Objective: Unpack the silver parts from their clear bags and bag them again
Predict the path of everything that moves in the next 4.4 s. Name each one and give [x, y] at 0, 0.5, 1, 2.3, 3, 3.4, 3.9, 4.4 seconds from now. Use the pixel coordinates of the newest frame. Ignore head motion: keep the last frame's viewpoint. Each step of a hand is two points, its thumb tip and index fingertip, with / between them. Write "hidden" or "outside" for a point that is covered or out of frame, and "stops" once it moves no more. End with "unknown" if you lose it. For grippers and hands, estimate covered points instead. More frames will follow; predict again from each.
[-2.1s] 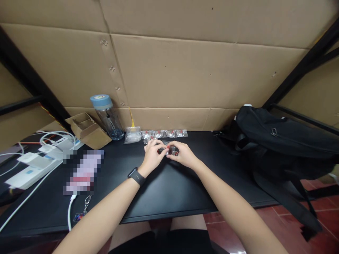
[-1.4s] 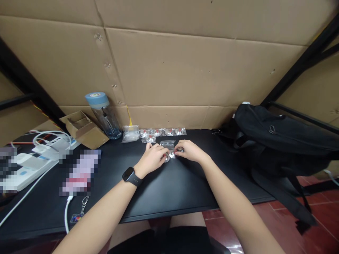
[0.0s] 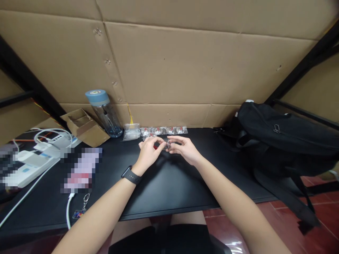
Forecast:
silver disc with red clip: [169, 145] [182, 139] [180, 150] [172, 151] [167, 148] [167, 144] hidden hidden
silver disc with red clip: [168, 145] [178, 140] [178, 152] [170, 154] [166, 151] hidden hidden hidden
left hand: [165, 143]/[164, 144] [165, 150]/[169, 148] [171, 159]/[173, 153] [165, 167]/[173, 161] [164, 166]/[171, 159] [164, 164]/[171, 159] [163, 152]/[167, 147] [161, 145]/[161, 146]
right hand: [170, 145]/[168, 138] [178, 145]/[176, 135] [179, 156]/[176, 151] [174, 156]/[172, 152] [169, 150]/[169, 146] [171, 144]/[169, 138] [178, 146]/[173, 143] [176, 144]/[175, 145]

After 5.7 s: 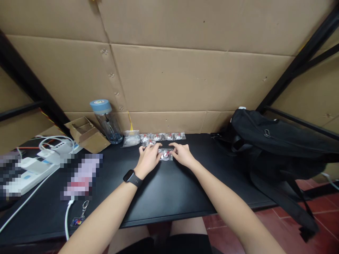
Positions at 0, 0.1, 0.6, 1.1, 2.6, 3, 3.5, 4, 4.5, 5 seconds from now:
silver disc with red clip: [169, 155] [169, 155] [164, 144] [167, 144] [167, 144] hidden hidden hidden hidden hidden
silver disc with red clip: [164, 155] [164, 155] [160, 144] [163, 143] [163, 143] hidden hidden hidden hidden hidden
small clear plastic bag: [166, 155] [166, 155] [162, 144] stops
small clear plastic bag: hidden hidden hidden hidden [139, 132] [177, 150] [163, 155] stops
silver disc with red clip: hidden hidden hidden [182, 152] [182, 153] [183, 152] [185, 146] [183, 139] [165, 147] [165, 147]
small red clip: hidden hidden hidden hidden hidden hidden hidden [154, 149] [161, 148] [163, 147]
left hand: [161, 153]/[162, 147] [160, 153]/[162, 149] [144, 145]/[147, 144] [130, 142]/[131, 143] [136, 139]/[138, 139] [171, 159]/[171, 155] [152, 155]/[153, 154] [153, 151]/[153, 152] [164, 149]/[165, 149] [163, 149]/[164, 147]
right hand: [171, 152]/[169, 147] [172, 152]/[170, 148] [167, 153]/[163, 149] [184, 157]/[179, 149] [185, 157]/[180, 152] [185, 156]/[182, 151] [186, 151]/[183, 145] [184, 145]/[182, 137] [165, 155]/[165, 143] [165, 154]/[166, 143]

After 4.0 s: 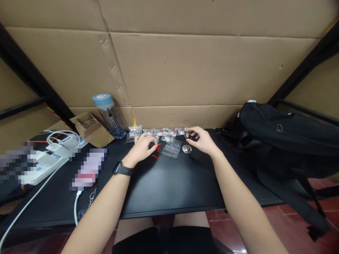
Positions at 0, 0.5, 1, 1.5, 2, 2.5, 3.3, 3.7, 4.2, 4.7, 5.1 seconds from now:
silver disc with red clip: [188, 135] [168, 143] [169, 142] [167, 142] [167, 142] [168, 141] [171, 159] [170, 168] stops
silver disc with red clip: [187, 149] hidden hidden hidden hidden hidden hidden [186, 148] [187, 147] [171, 142] [168, 144]
small red clip: [158, 145] [165, 144] [167, 143] [165, 143] [165, 143] [169, 143] [171, 156] [170, 166] stops
small red clip: hidden hidden hidden hidden hidden hidden hidden hidden [163, 148] [168, 143] [167, 144]
left hand: [157, 146]/[156, 147] [168, 145]/[168, 144] [166, 144]/[167, 142] [165, 144]/[166, 144] [165, 143]/[166, 143] [164, 144]/[166, 144] [166, 158]/[168, 155] [155, 157]/[155, 157] [162, 148]/[163, 149] [165, 144]/[166, 145] [165, 145]/[167, 146]
right hand: [188, 140]/[186, 133] [168, 150]/[169, 138] [169, 150]/[169, 139] [168, 151]/[169, 140] [167, 151]/[172, 141] [170, 146]/[169, 145] [173, 156]/[174, 157] [184, 146]/[181, 143] [189, 152]/[185, 145] [172, 149]/[172, 137] [168, 152]/[169, 140]

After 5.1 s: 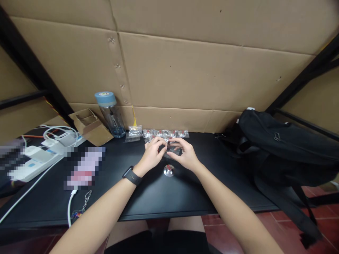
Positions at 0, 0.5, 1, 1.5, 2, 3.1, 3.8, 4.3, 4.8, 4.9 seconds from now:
silver disc with red clip: [169, 170] [169, 170] [169, 170] [169, 170] [169, 170] [169, 170] [171, 163] [165, 142] [168, 146] [168, 146]
silver disc with red clip: [168, 146] [168, 145] [167, 146] [166, 145] [169, 143] [178, 154] [181, 159] [180, 144] [176, 145] [175, 145]
left hand: [166, 147]/[167, 148] [166, 147]/[167, 148] [166, 147]/[167, 149] [165, 147]/[166, 147] [168, 147]/[168, 144] [167, 158]/[174, 156] [170, 160]/[170, 162] [164, 143]/[164, 145] [166, 146]/[166, 147] [166, 146]/[167, 147]
right hand: [169, 154]/[170, 142] [167, 154]/[169, 143] [167, 154]/[168, 143] [168, 152]/[169, 142] [170, 149]/[170, 151] [182, 153]/[182, 155] [184, 157]/[186, 158] [184, 139]/[184, 142] [177, 143]/[178, 146] [176, 143]/[177, 146]

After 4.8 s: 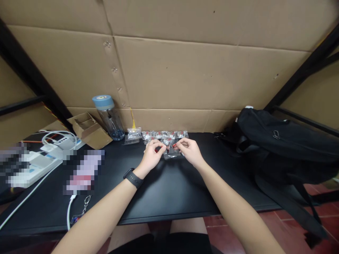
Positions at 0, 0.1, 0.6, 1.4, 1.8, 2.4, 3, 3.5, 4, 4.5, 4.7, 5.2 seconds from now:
small clear plastic bag: [171, 154] [171, 154] [171, 154] [171, 154] [170, 153] [168, 145] [169, 149] [167, 151] [168, 155] [169, 155] [172, 156] [171, 158]
silver disc with red clip: [167, 147] [167, 147] [169, 150] [169, 147] [176, 151] [175, 152] [174, 153] [172, 153] [171, 155] [171, 153] [173, 151] [172, 150]
silver disc with red clip: [175, 146] [174, 146] [170, 150] [170, 147] [178, 151] [177, 152] [175, 153] [173, 152] [173, 154] [174, 153] stops
left hand: [165, 147]/[165, 148] [165, 147]/[166, 148] [166, 149]/[167, 150] [168, 150]/[168, 151] [165, 158]/[169, 153] [167, 160]/[172, 156] [166, 160]/[172, 157] [165, 161]/[172, 161] [161, 165]/[174, 167] [167, 165]/[172, 161] [167, 168]/[172, 165] [164, 169]/[170, 165]
right hand: [176, 144]/[177, 147] [175, 144]/[176, 147] [171, 145]/[172, 148] [171, 151]/[171, 143] [177, 158]/[172, 149] [175, 155]/[174, 154] [177, 156]/[172, 156] [176, 157]/[174, 156] [176, 157]/[174, 149] [174, 157]/[176, 153] [174, 155]/[176, 148] [172, 156]/[171, 149]

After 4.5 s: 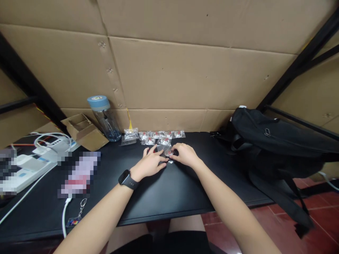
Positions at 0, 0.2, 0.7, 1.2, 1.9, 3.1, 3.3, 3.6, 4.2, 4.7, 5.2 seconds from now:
small clear plastic bag: [166, 154] [169, 155] [168, 156] [166, 156] [169, 146] [167, 150] [167, 149] [167, 147] [174, 145] [176, 141] [176, 142]
silver disc with red clip: [168, 153] [171, 151] [169, 150] hidden hidden hidden [165, 149] [164, 147] [170, 145] [174, 141] [174, 142]
silver disc with red clip: [171, 152] [173, 150] [171, 150] hidden hidden hidden [170, 149] [170, 147] [175, 143] [179, 141] [178, 141]
left hand: [165, 164]/[169, 161] [165, 167]/[170, 164] [162, 169]/[168, 164] [161, 154]/[164, 152] [162, 149]/[163, 148] [163, 154]/[164, 154] [164, 150]/[164, 151] [163, 148]/[162, 150] [159, 152]/[162, 144] [150, 150]/[153, 148] [153, 152]/[154, 153]
right hand: [171, 156]/[173, 152] [171, 154]/[173, 148] [170, 156]/[169, 149] [173, 157]/[171, 155] [175, 150]/[177, 150] [172, 151]/[168, 150] [172, 147]/[171, 149] [171, 149]/[172, 146] [178, 145]/[177, 139] [182, 143]/[181, 139] [184, 157]/[180, 149]

